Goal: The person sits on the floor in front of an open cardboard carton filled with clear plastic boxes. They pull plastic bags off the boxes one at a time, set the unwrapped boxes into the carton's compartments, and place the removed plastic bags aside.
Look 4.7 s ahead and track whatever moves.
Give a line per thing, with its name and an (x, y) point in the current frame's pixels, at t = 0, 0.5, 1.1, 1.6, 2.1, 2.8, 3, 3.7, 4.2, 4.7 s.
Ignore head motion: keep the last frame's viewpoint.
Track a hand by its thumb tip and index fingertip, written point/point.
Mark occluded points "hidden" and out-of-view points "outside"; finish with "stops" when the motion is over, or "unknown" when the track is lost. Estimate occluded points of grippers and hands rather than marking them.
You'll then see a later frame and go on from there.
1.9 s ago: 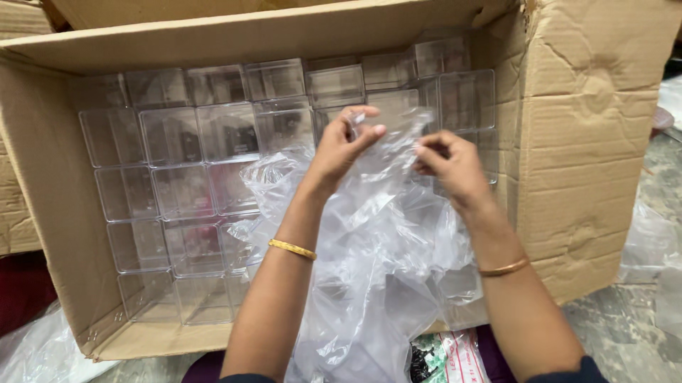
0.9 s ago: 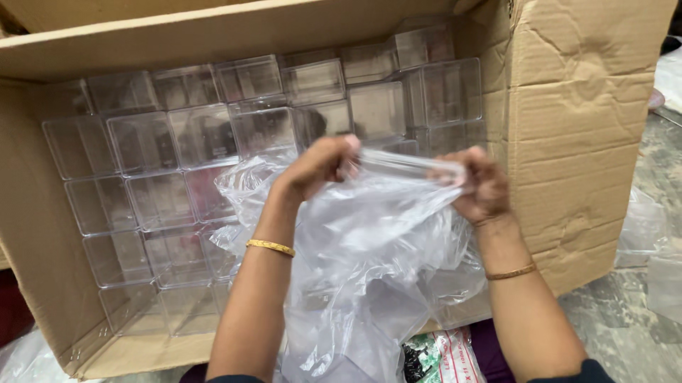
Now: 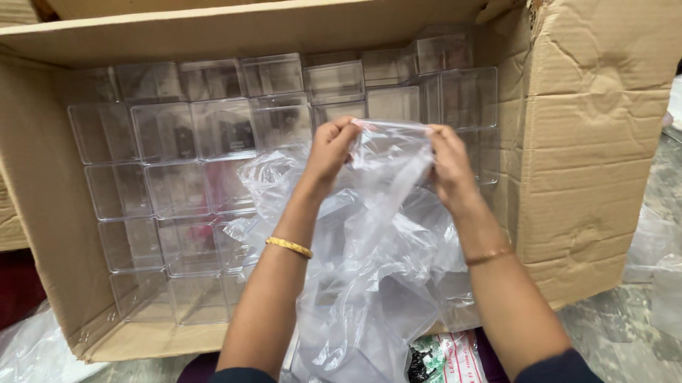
clear plastic bag: (384, 176) (402, 177) (383, 259) (354, 340) (366, 377) outside stops
left hand: (358, 130)/(368, 137) (355, 128)/(361, 136) (375, 181)/(389, 156) (376, 192)/(372, 157) (380, 185)/(377, 154) (373, 171)/(372, 148) (373, 170)/(372, 148) (364, 170)/(364, 153) (365, 170)/(363, 155) (346, 199)/(347, 186)
right hand: (430, 135)/(420, 137) (418, 127)/(400, 129) (392, 264)/(376, 276) outside outside (390, 223)/(397, 192) (410, 216)/(435, 188) (427, 218)/(441, 203) (446, 241)/(455, 233) (455, 246)/(470, 228)

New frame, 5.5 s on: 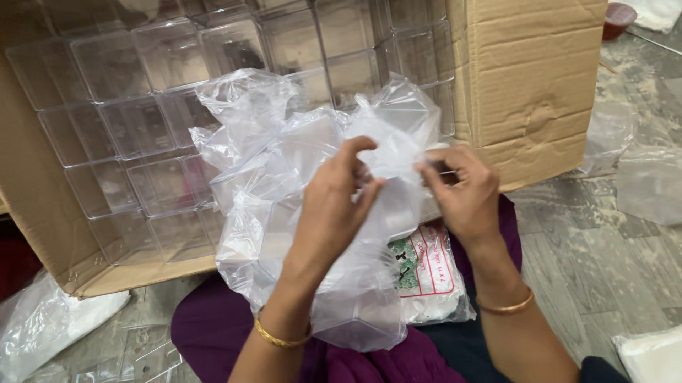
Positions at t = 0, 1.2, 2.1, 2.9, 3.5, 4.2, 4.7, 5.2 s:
bunch of crumpled plastic bags: (330, 202) (162, 257) (172, 230) (214, 236) (232, 214) (403, 231) hidden hidden
left hand: (378, 185)/(370, 147) (104, 240)/(88, 244) (112, 204)/(105, 216) (277, 186)/(271, 175) (333, 212)/(325, 181) (198, 196)/(202, 183) (247, 204)/(241, 200) (248, 219)/(242, 215)
right hand: (422, 166)/(425, 158) (390, 166)/(390, 161) (392, 136)/(400, 127) (283, 200)/(277, 153) (309, 188)/(311, 184) (435, 149)/(436, 136) (386, 140)/(390, 131) (357, 97)/(361, 88)

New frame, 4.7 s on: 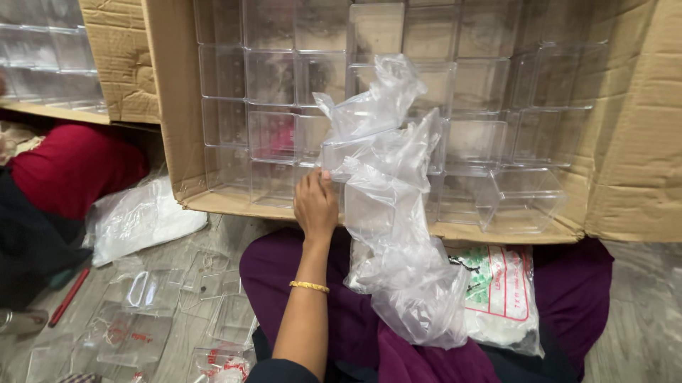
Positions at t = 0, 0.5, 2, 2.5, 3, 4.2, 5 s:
left hand: (328, 175)/(321, 170) (326, 188)/(320, 183) (323, 192)/(323, 202) (323, 182)/(318, 190) (331, 177)/(326, 181) stops
right hand: (490, 151)/(496, 144) (468, 102)/(473, 95) (565, 31)/(576, 6) (478, 138)/(489, 111) (475, 155)/(479, 141) (485, 147)/(481, 140) (488, 147)/(481, 143)

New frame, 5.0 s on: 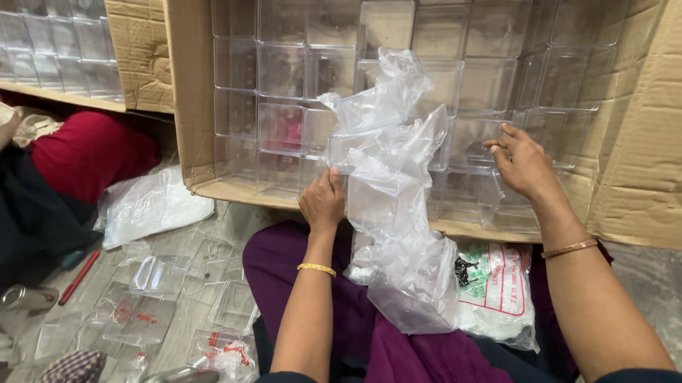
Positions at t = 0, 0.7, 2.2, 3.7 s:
left hand: (336, 169)/(332, 181) (334, 168)/(332, 180) (335, 167)/(332, 179) (388, 140)/(381, 111)
right hand: (494, 148)/(487, 144) (494, 147)/(487, 142) (494, 145)/(486, 141) (566, 150)/(646, 109)

